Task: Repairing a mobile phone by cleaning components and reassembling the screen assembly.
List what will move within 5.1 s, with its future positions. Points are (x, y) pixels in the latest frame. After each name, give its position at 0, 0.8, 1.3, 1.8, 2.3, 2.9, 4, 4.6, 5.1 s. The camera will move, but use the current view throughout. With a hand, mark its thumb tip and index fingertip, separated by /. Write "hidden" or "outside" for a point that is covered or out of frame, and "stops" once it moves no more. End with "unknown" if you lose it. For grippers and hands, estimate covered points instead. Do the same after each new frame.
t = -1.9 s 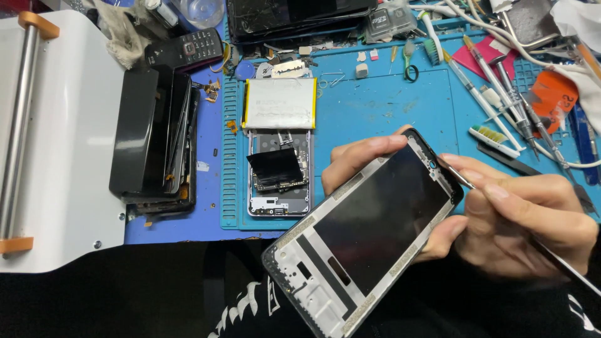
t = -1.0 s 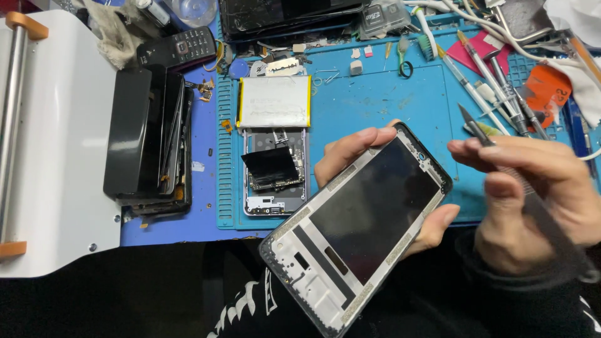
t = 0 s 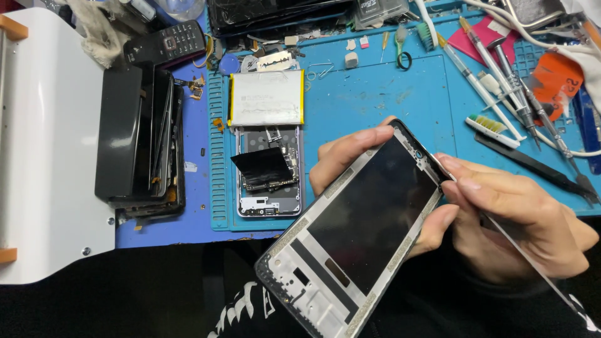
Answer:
black and silver phone frame: (353, 233) (354, 229) (348, 234) (347, 231) (348, 235) (347, 232) (353, 237) (314, 275) (317, 271)
metal scalpel: (507, 238) (497, 224) (497, 229) (513, 245) (502, 235) (497, 238) (517, 238) (465, 265) (460, 286)
left hand: (452, 204)/(370, 140) (400, 143)/(349, 106) (438, 193)/(351, 131) (441, 211)/(360, 142) (439, 192)/(363, 132) (446, 205)/(363, 146) (446, 216)/(360, 140) (400, 280)/(371, 232) (399, 279)/(325, 217)
right hand: (447, 192)/(471, 175) (445, 195)/(453, 165) (452, 205)/(435, 172) (457, 196)/(470, 173) (447, 203)/(434, 171) (454, 205)/(452, 184) (449, 201)/(464, 182) (423, 225)/(439, 218) (419, 256)/(421, 261)

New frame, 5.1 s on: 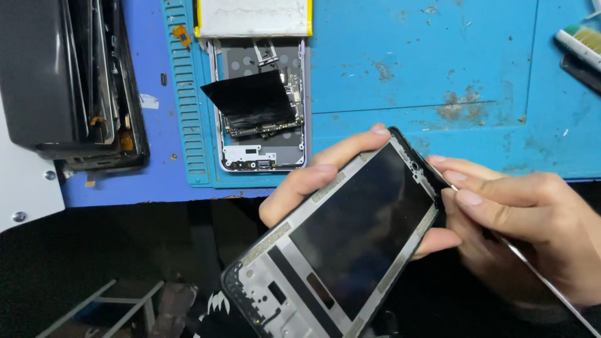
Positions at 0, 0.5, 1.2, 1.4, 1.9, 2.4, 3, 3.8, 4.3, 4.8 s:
metal scalpel: (512, 248) (505, 258) (502, 259) (499, 256) (493, 256) (496, 259) (504, 263) (497, 262) (498, 262) (508, 261)
left hand: (451, 255)/(351, 168) (460, 242)/(340, 180) (464, 246)/(345, 180) (458, 249)/(346, 180) (459, 246)/(348, 174) (453, 249)/(351, 178) (450, 247)/(345, 177) (455, 245)/(345, 182) (457, 241)/(342, 173) (457, 243)/(342, 176)
right hand: (460, 207)/(461, 212) (464, 207)/(443, 219) (437, 226)/(431, 197) (427, 223)/(443, 196) (428, 220)/(445, 195) (426, 215)/(449, 198) (442, 208)/(467, 200) (440, 217)/(452, 196) (445, 225)/(447, 202) (441, 216)/(451, 199)

